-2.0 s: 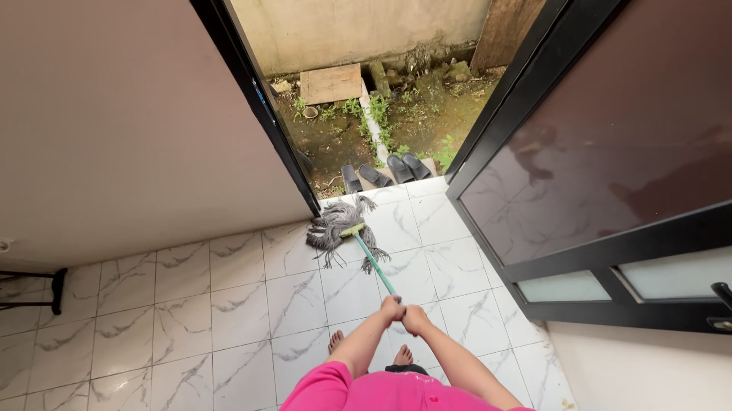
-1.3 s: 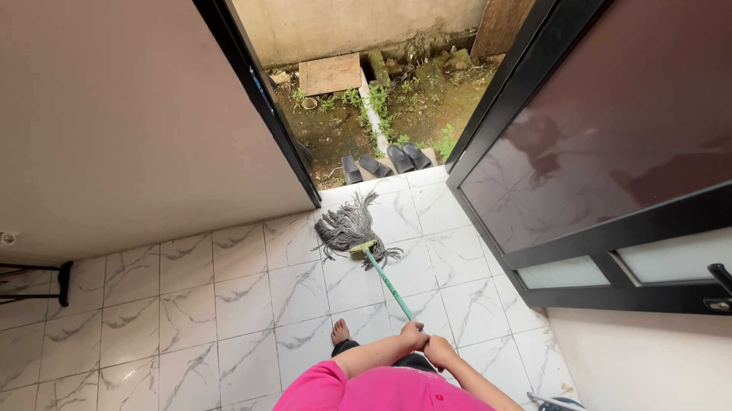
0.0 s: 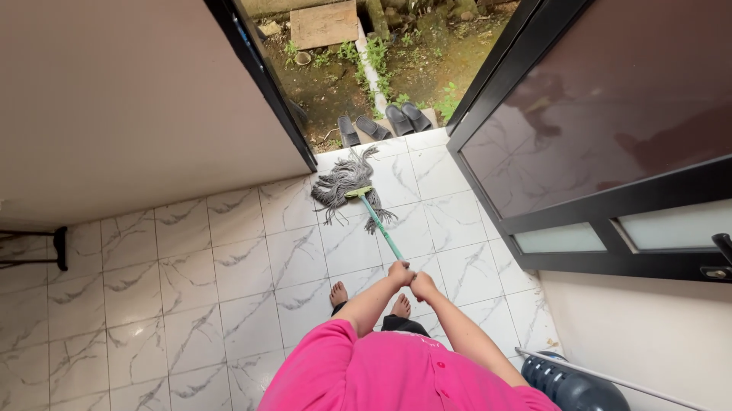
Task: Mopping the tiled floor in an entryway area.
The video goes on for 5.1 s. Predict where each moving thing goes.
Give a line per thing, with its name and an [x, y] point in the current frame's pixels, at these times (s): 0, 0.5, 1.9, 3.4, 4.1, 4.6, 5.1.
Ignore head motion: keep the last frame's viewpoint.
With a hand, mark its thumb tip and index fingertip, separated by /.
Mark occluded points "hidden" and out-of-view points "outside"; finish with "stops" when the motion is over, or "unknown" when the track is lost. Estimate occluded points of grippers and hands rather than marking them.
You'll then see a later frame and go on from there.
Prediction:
grey string mop with green handle: [361, 195] [384, 223] [401, 187] [448, 251] [478, 267] [508, 285] [486, 328]
left hand: [419, 272]/[409, 262] [441, 324]/[434, 311] [443, 277]/[436, 265] [441, 372]/[439, 353] [472, 394]/[464, 372] [488, 396]/[481, 382] outside
right hand: [412, 280]/[413, 291] [429, 327]/[433, 331] [435, 282]/[433, 289] [428, 367]/[425, 368] [456, 388]/[450, 401] [473, 387]/[467, 393] outside

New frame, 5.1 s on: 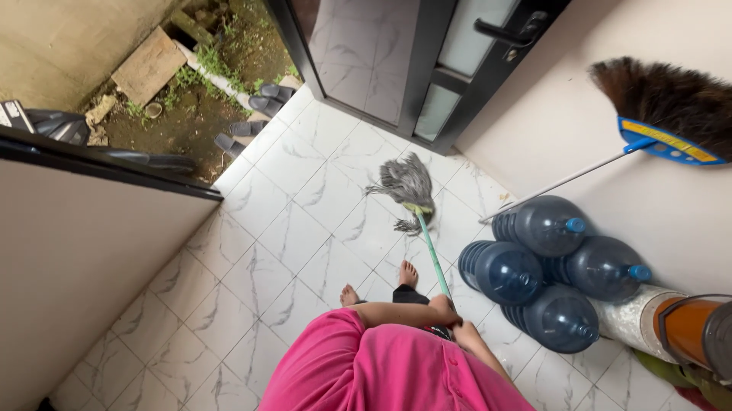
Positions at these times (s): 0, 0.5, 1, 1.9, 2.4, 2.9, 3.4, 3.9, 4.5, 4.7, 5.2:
grey string mop with green handle: [419, 212] [418, 210] [387, 230] [340, 238] [304, 213] [287, 250] [217, 253] [229, 298] [161, 301] [183, 317] [154, 347]
left hand: [464, 320]/[452, 314] [433, 309]/[429, 305] [423, 337]/[414, 326] [417, 311]/[406, 304] [384, 278]/[374, 273] [371, 307]/[363, 300] [304, 300]/[295, 296] [325, 327]/[312, 319] [255, 314]/[250, 308] [277, 328]/[273, 322] [256, 339]/[251, 337]
right hand: [453, 320]/[453, 330] [424, 307]/[419, 316] [414, 342]/[413, 346] [412, 323]/[419, 330] [380, 286]/[383, 291] [371, 317]/[378, 322] [304, 309]/[314, 316] [328, 333]/[336, 329] [258, 316]/[272, 318] [287, 333]/[301, 330] [257, 345]/[269, 343]

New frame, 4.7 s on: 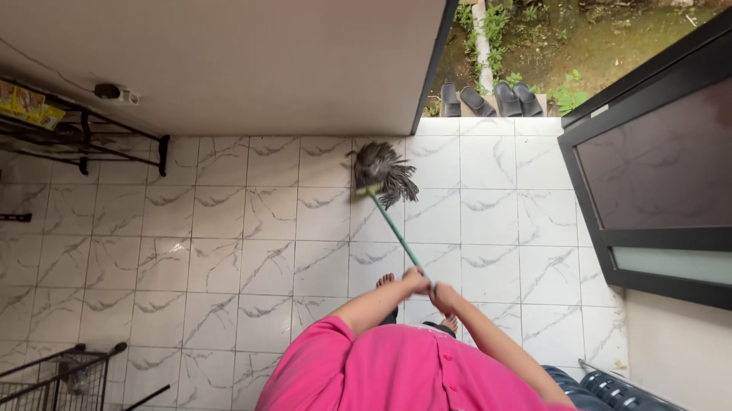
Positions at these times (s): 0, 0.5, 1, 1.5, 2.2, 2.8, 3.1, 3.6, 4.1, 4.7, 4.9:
grey string mop with green handle: [372, 193] [334, 188] [334, 193] [316, 204] [363, 240] [365, 186] [385, 223] [384, 183] [414, 217] [432, 191] [443, 213]
left hand: [432, 283]/[426, 271] [403, 268]/[397, 260] [411, 267]/[401, 257] [397, 267]/[389, 259] [454, 310]/[440, 303] [427, 250]/[413, 242] [460, 311]/[433, 293] [435, 259]/[424, 252] [461, 304]/[447, 293] [459, 279]/[448, 268] [472, 316]/[457, 302]
right hand: [429, 291]/[437, 299] [402, 273]/[410, 281] [405, 273]/[416, 286] [395, 274]/[405, 285] [452, 320]/[461, 331] [421, 255]/[426, 271] [445, 314]/[450, 327] [428, 260]/[428, 276] [453, 322]/[450, 331] [451, 282]/[448, 288] [460, 312]/[460, 327]

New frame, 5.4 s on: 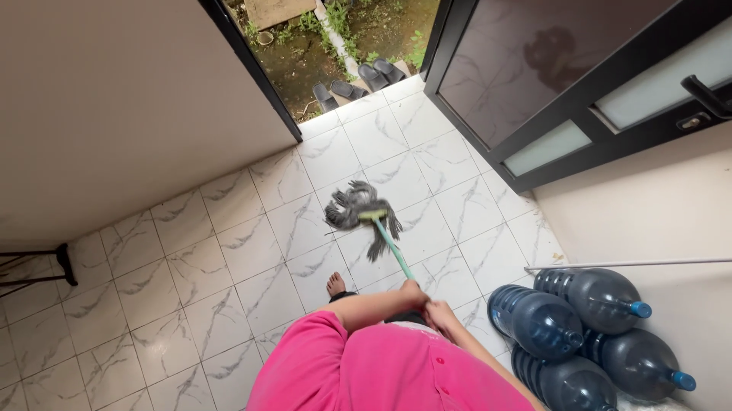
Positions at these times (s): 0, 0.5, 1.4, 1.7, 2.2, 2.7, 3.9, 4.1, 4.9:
grey string mop with green handle: [375, 218] [392, 206] [455, 185] [471, 229] [485, 200] [484, 235] [522, 239] [536, 217] [549, 242]
left hand: [432, 302]/[418, 293] [443, 301]/[430, 294] [425, 311]/[463, 308] [440, 275]/[463, 268] [478, 281]/[482, 265] [505, 334]/[510, 330] [512, 339]/[507, 327] [518, 308]/[514, 301] [540, 337]/[534, 325]
right hand: [425, 302]/[424, 315] [437, 304]/[438, 313] [466, 277]/[466, 285] [481, 333]/[478, 337] [475, 280]/[472, 286] [481, 343]/[471, 342] [504, 334]/[493, 341] [512, 310]/[505, 313] [531, 336]/[523, 335]

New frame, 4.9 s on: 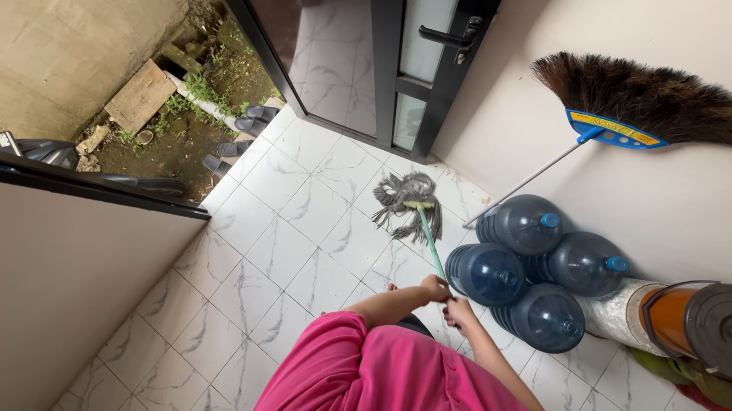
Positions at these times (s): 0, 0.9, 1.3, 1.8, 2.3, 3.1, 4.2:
grey string mop with green handle: [420, 208] [339, 217] [320, 233] [286, 256] [253, 258] [207, 261] [196, 299]
left hand: [454, 296]/[449, 287] [408, 296]/[399, 286] [398, 308]/[392, 296] [367, 314]/[360, 309] [332, 314]/[325, 308] [289, 297]/[284, 292] [292, 323]/[290, 318]
right hand: [449, 299]/[442, 303] [402, 301]/[405, 310] [400, 312]/[404, 318] [368, 323]/[371, 324] [332, 316]/[345, 329] [290, 306]/[297, 312] [293, 333]/[301, 335]

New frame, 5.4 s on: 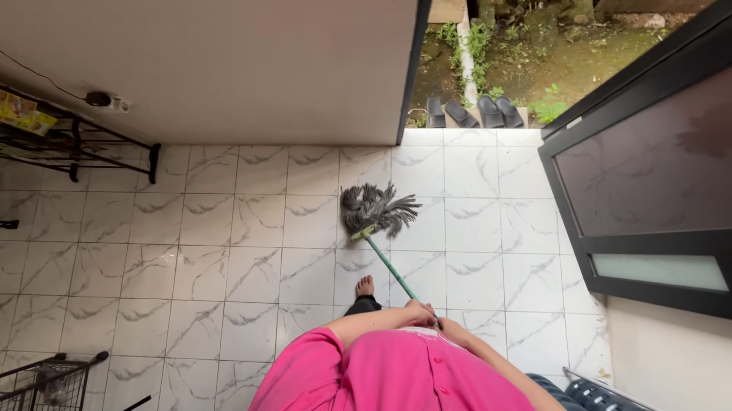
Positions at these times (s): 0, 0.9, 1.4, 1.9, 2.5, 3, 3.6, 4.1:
grey string mop with green handle: [365, 234] [319, 200] [292, 181] [299, 206] [316, 177] [370, 222] [386, 177] [416, 221]
left hand: [438, 319]/[435, 310] [393, 278]/[391, 270] [364, 253]/[360, 244] [380, 274]/[378, 267] [375, 253]/[376, 243] [426, 317]/[424, 310] [417, 270]/[415, 261] [444, 323]/[442, 315]
right hand: [431, 327]/[433, 327] [388, 289]/[397, 297] [353, 254]/[356, 264] [373, 281]/[384, 294] [371, 254]/[375, 269] [421, 316]/[422, 327] [412, 270]/[407, 276] [438, 321]/[436, 334]

